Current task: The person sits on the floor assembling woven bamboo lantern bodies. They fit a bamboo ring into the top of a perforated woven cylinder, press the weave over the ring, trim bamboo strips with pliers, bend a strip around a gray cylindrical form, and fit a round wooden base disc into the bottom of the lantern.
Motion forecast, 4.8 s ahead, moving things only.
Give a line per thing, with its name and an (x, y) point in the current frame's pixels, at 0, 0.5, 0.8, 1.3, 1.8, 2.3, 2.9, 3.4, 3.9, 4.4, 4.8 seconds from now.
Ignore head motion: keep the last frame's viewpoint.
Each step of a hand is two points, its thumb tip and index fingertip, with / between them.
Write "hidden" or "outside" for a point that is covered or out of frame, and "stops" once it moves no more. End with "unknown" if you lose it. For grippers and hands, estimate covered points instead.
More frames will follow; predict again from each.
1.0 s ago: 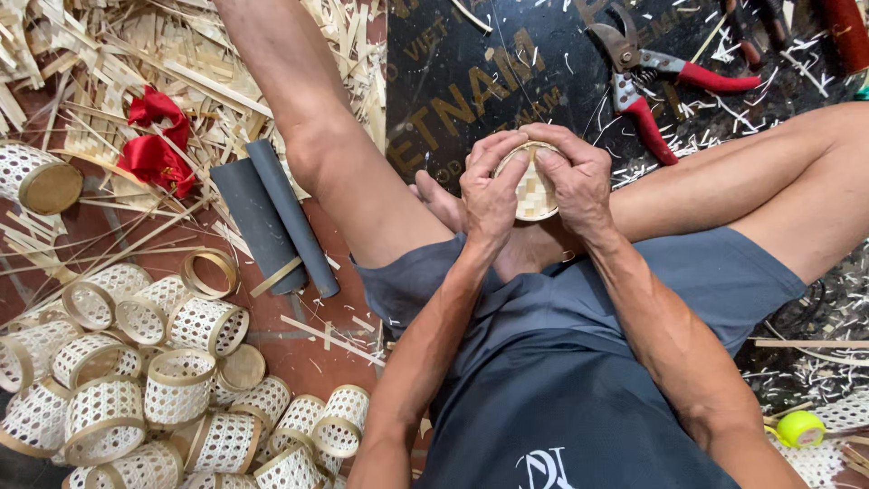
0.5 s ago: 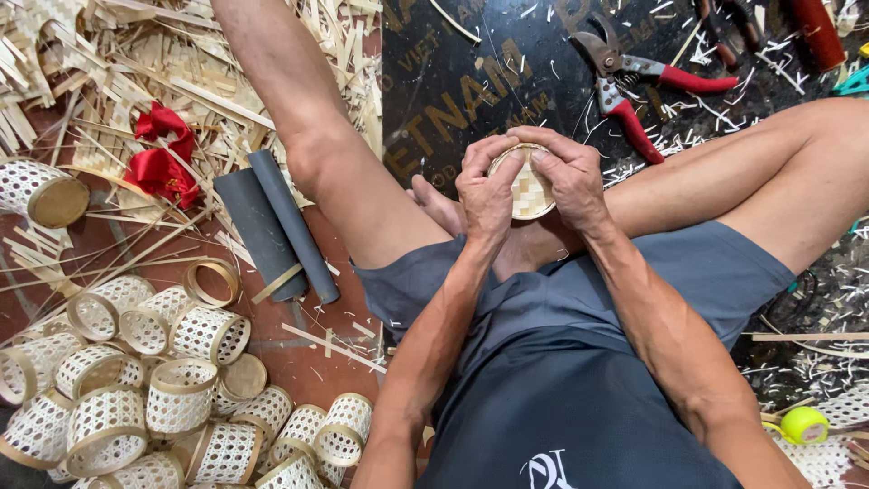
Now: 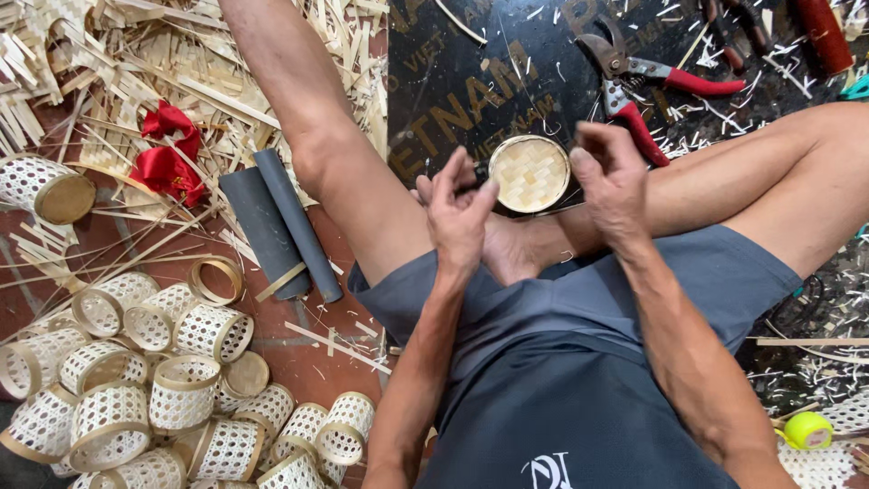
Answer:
woven bamboo lantern body: (528, 174) (525, 180) (524, 185) (527, 198) (546, 209) (544, 208) (500, 155) (526, 163) stops
thin curved bamboo strip: (458, 22) (458, 22) (458, 22) (458, 22) hidden hidden (449, 13) (564, 144) (513, 215) (538, 206) (439, 161)
left hand: (498, 184)/(474, 157) (497, 202)/(490, 194) (492, 197)/(484, 186) (499, 204)/(491, 195) (539, 254)/(536, 241) (533, 247)/(528, 235) (470, 152)/(464, 140) (488, 177)/(470, 155) (404, 192)/(417, 171) (396, 236)/(430, 232) (457, 229)/(458, 226)
right hand: (568, 154)/(573, 131) (552, 192)/(564, 181) (556, 182)/(562, 176) (548, 199)/(559, 186) (567, 248)/(571, 235) (576, 245)/(581, 229) (482, 30)/(491, 24) (631, 132)/(627, 141) (616, 186)/(612, 187) (631, 121)/(617, 122) (620, 110)/(662, 55)

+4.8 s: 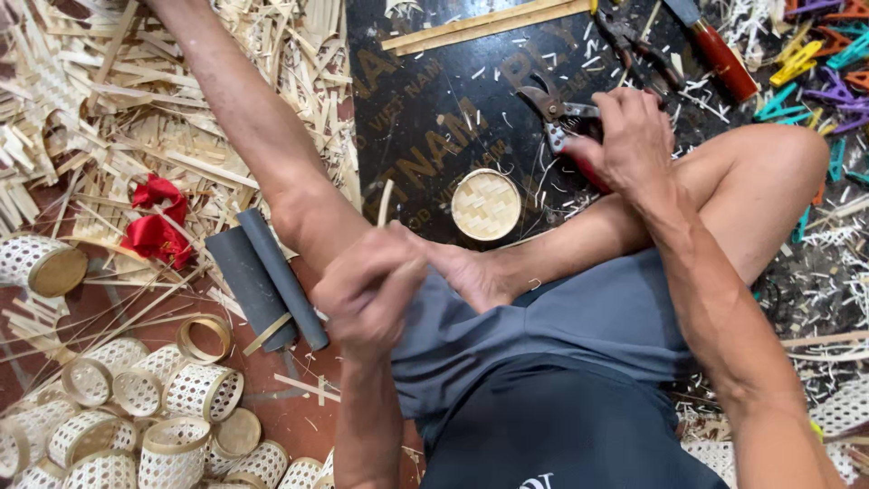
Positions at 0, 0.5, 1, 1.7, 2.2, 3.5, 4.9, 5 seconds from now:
thin curved bamboo strip: (386, 206) (370, 200) (356, 194) (413, 211) (443, 225) (465, 205) (478, 229) (478, 234)
red-handled pruning shears: (563, 121) (583, 165) (537, 258) (573, 106) stops
dark rusty pliers: (630, 45) (630, 45) (630, 45) (630, 45) (630, 45) (542, 210) (515, 250) (517, 250)
left hand: (416, 264)/(417, 261) (458, 208)/(459, 200) (461, 219)/(450, 214) (323, 236)/(333, 247) (302, 279)/(325, 283) (465, 216)/(468, 183) (470, 239)/(468, 229) (470, 239)/(466, 226)
right hand: (565, 148)/(593, 100) (574, 203)/(575, 160) (552, 271)/(530, 211) (571, 130)/(595, 85) (562, 153)/(547, 150) (549, 240)/(538, 219) (534, 280)/(537, 267) (534, 274)/(545, 264)

